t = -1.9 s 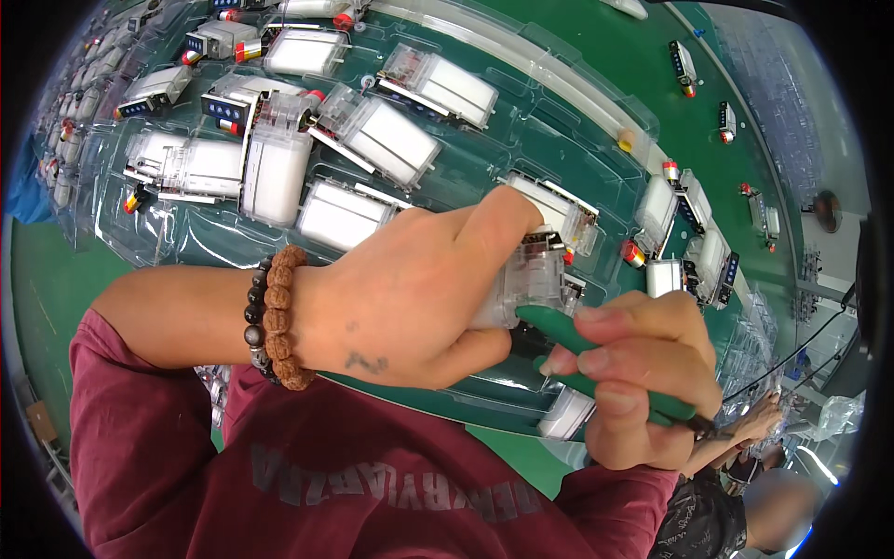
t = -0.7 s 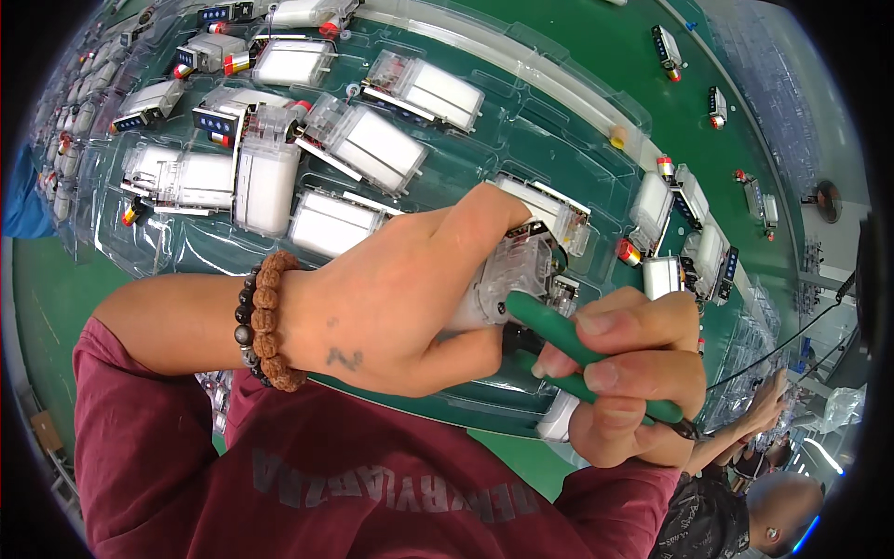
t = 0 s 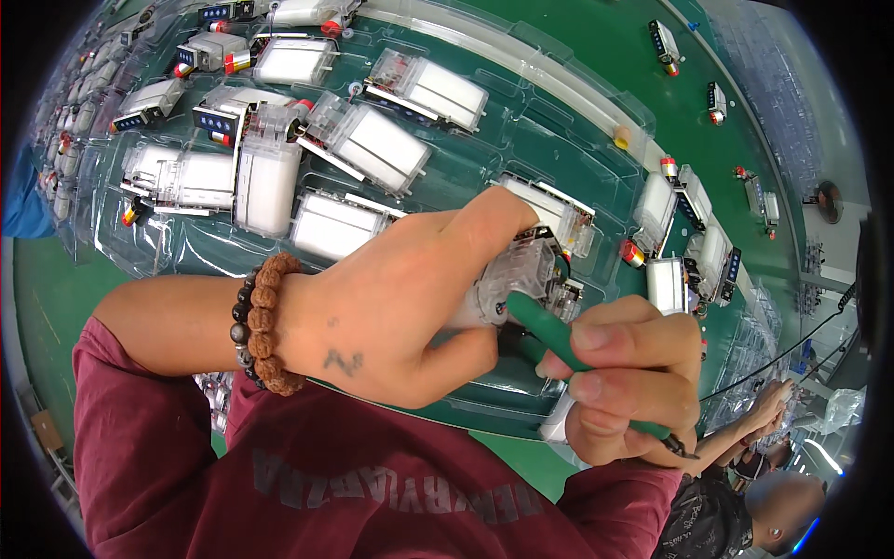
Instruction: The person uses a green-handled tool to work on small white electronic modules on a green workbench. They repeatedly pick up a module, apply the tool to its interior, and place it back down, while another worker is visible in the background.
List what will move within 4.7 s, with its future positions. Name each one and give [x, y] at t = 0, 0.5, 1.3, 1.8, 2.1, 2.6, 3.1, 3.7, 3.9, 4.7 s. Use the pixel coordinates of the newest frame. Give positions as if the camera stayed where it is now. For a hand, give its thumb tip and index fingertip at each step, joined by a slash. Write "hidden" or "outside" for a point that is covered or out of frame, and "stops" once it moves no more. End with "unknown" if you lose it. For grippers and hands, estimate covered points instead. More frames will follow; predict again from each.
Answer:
green-handled cutting pliers: [598, 380] [572, 384] [570, 395] [552, 401] [648, 393] [663, 411] [656, 408] [620, 384] [627, 386] [606, 386]
white electronic module with clear housing: [508, 279] [505, 289] [503, 287] [502, 281] [496, 260] [523, 248] [529, 257] [513, 277] stops
left hand: [469, 318]/[535, 231] [468, 323]/[533, 248] [477, 321]/[527, 249] [476, 309]/[527, 243] [479, 304]/[536, 233] [523, 319]/[590, 231] [527, 331]/[595, 251] [500, 333]/[564, 213] [497, 337]/[558, 217] [471, 329]/[512, 233]
right hand: [535, 408]/[577, 389] [513, 426]/[541, 393] [508, 432]/[557, 413] [503, 429]/[525, 395] [660, 444]/[653, 418] [673, 464]/[678, 442] [657, 463]/[666, 443] [577, 409]/[614, 403] [597, 418]/[619, 396] [538, 413]/[575, 391]

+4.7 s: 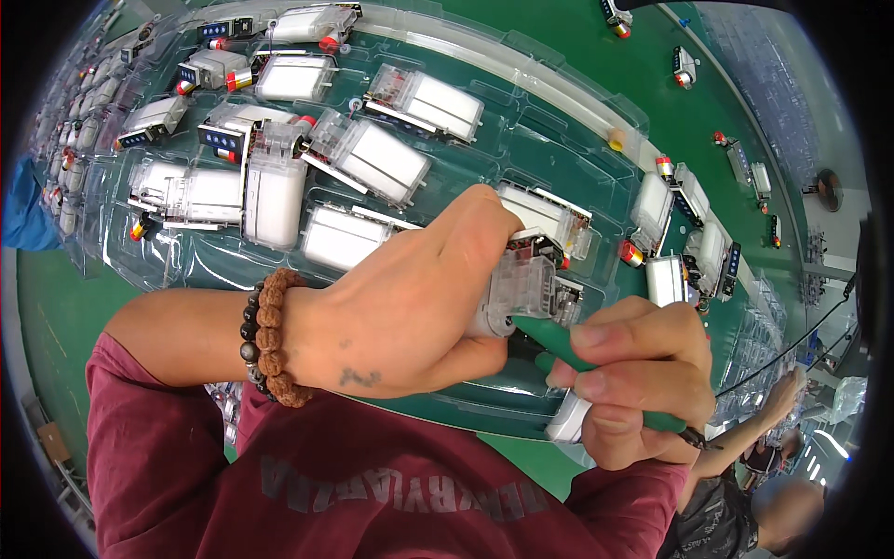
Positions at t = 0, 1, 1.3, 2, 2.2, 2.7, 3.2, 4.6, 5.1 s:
green-handled cutting pliers: [610, 380] [583, 401] [589, 393] [570, 396] [681, 391] [689, 304] [658, 326] [692, 292] [644, 346]
white electronic module with clear housing: [514, 286] [508, 288] [505, 266] [507, 256] [507, 248] outside outside outside outside
white electronic module with clear housing: hidden hidden hidden hidden outside outside outside [624, 230] [619, 276]
left hand: [479, 334]/[514, 239] [488, 334]/[523, 239] [484, 315]/[511, 230] [490, 303]/[516, 220] [501, 301]/[528, 210] outside outside [604, 196]/[794, 190] [633, 284]/[649, 244]
right hand: [546, 410]/[581, 386] [517, 414]/[549, 389] [529, 394]/[555, 387] [526, 389]/[539, 387] [689, 391]/[667, 365] [707, 279]/[671, 272] [648, 310]/[628, 301] [652, 261]/[647, 187] [608, 326]/[624, 222]

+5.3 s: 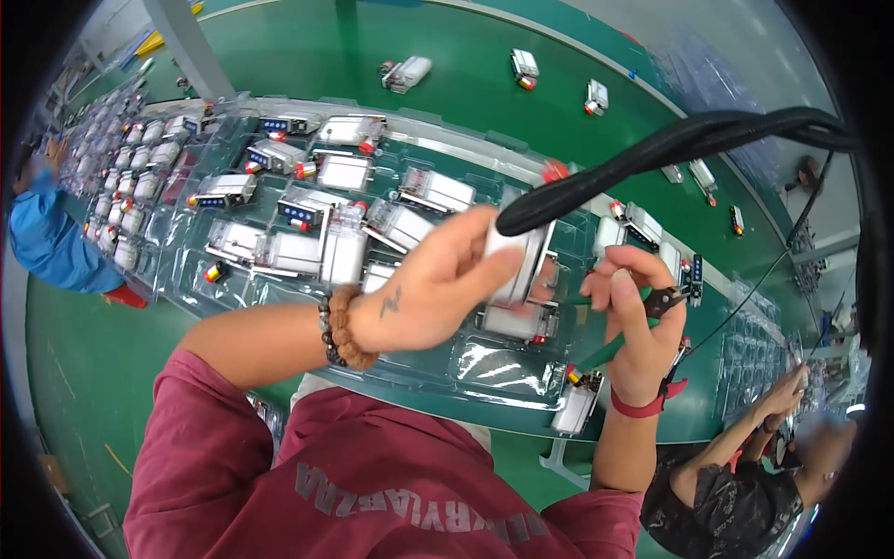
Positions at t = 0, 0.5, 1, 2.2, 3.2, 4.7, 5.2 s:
green-handled cutting pliers: [631, 316] [614, 303] [619, 309] [610, 326] [620, 313] [596, 304] [593, 312]
white electronic module with clear housing: [517, 254] [523, 292] [517, 290] [505, 279] [508, 287] [502, 283] [499, 272]
left hand: [514, 252]/[539, 226] [519, 294]/[540, 284] [517, 297]/[531, 290] [498, 299]/[513, 265] [495, 308]/[513, 263] [515, 301]/[516, 260] [523, 275]/[521, 273]
right hand: [604, 283]/[607, 245] [566, 290]/[582, 251] [571, 289]/[590, 267] [567, 309]/[579, 293] [576, 297]/[590, 280] [558, 292]/[572, 263] [549, 300]/[567, 265]

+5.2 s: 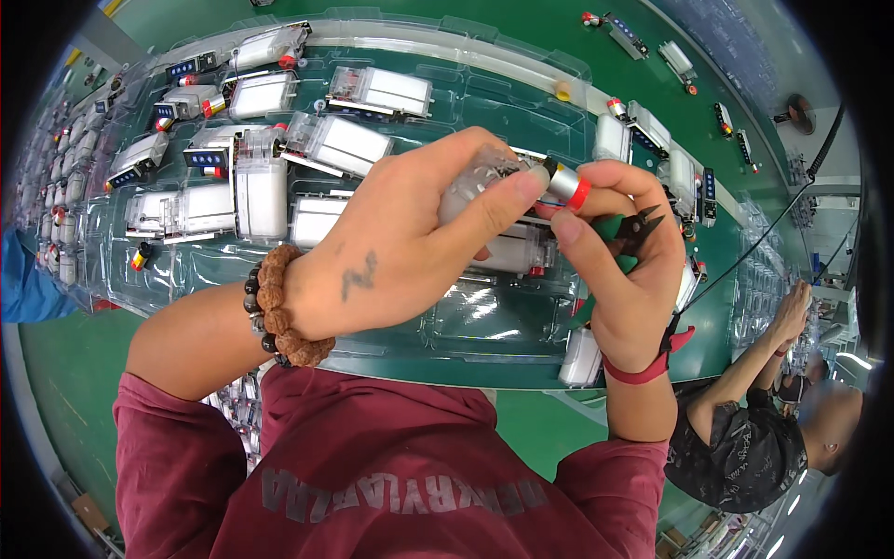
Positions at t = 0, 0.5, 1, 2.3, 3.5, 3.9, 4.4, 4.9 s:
green-handled cutting pliers: [624, 240] [622, 243] [628, 241] [642, 266] [631, 274] [621, 288] [604, 300] [587, 317]
white electronic module with clear housing: [486, 189] [488, 194] [484, 195] [495, 210] [517, 206] [524, 215] [528, 215] [536, 220]
left hand: [522, 190]/[519, 187] [522, 193]/[510, 194] [497, 234]/[506, 158] [496, 249]/[506, 171] [508, 249]/[523, 178] [504, 254]/[528, 179] [508, 259]/[529, 180] [497, 261]/[538, 184]
right hand: [562, 224]/[583, 173] [569, 217]/[589, 159] [580, 207]/[599, 165] [593, 234]/[624, 215] [560, 242]/[586, 212] [552, 246]/[574, 218] [553, 244]/[557, 212] [554, 261]/[555, 223]

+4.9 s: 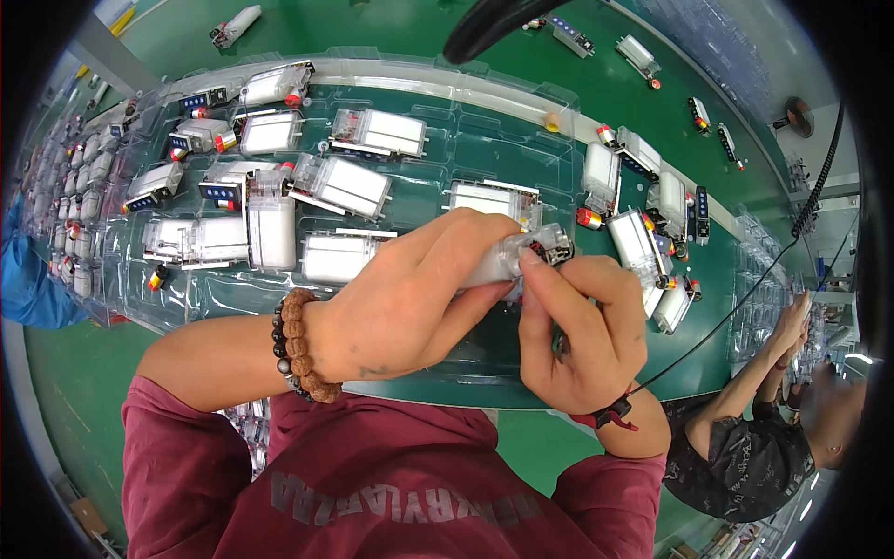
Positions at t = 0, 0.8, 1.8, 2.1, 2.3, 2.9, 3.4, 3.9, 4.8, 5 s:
green-handled cutting pliers: [563, 342] [546, 333] [552, 337] [546, 343] [610, 349] [633, 309] [608, 340] [605, 336] [609, 343] [600, 341]
white electronic module with clear housing: [517, 256] [506, 248] [509, 253] [511, 242] [493, 229] [488, 257] [499, 277] [502, 268] [500, 273] [499, 277]
left hand: [483, 292]/[517, 225] [470, 285]/[504, 222] [474, 287]/[509, 229] [471, 280]/[506, 218] [471, 265]/[498, 193] [469, 286]/[488, 191] [477, 314]/[500, 212] [478, 302]/[499, 207] [474, 313]/[496, 222] [473, 311]/[496, 224]
right hand: [535, 291]/[531, 260] [524, 309]/[509, 253] [528, 288]/[518, 259] [523, 299]/[510, 263] [595, 296]/[589, 239] [654, 282]/[608, 275] [691, 369]/[616, 329] [653, 352]/[596, 315] [635, 348]/[594, 327] [623, 351]/[583, 335]

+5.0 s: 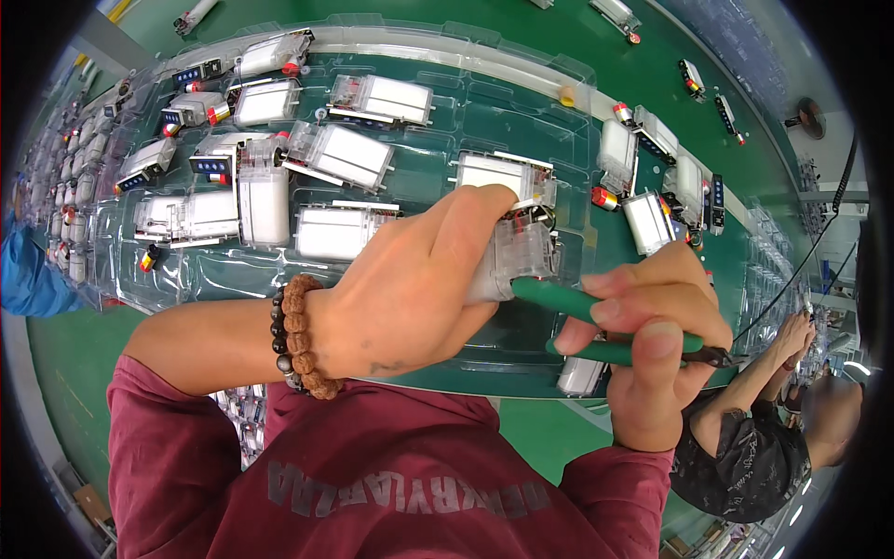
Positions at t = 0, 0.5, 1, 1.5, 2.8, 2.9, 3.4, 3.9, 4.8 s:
green-handled cutting pliers: [626, 328] [616, 334] [619, 331] [613, 350] [615, 311] [612, 308] [628, 325] [610, 330] [580, 358]
right hand: [655, 340]/[605, 321] [591, 365]/[595, 328] [627, 365]/[594, 323] [607, 372]/[600, 342] [641, 318]/[588, 294] [631, 310]/[585, 284] [704, 340]/[639, 310] [664, 381]/[606, 326] [531, 411]/[562, 370]

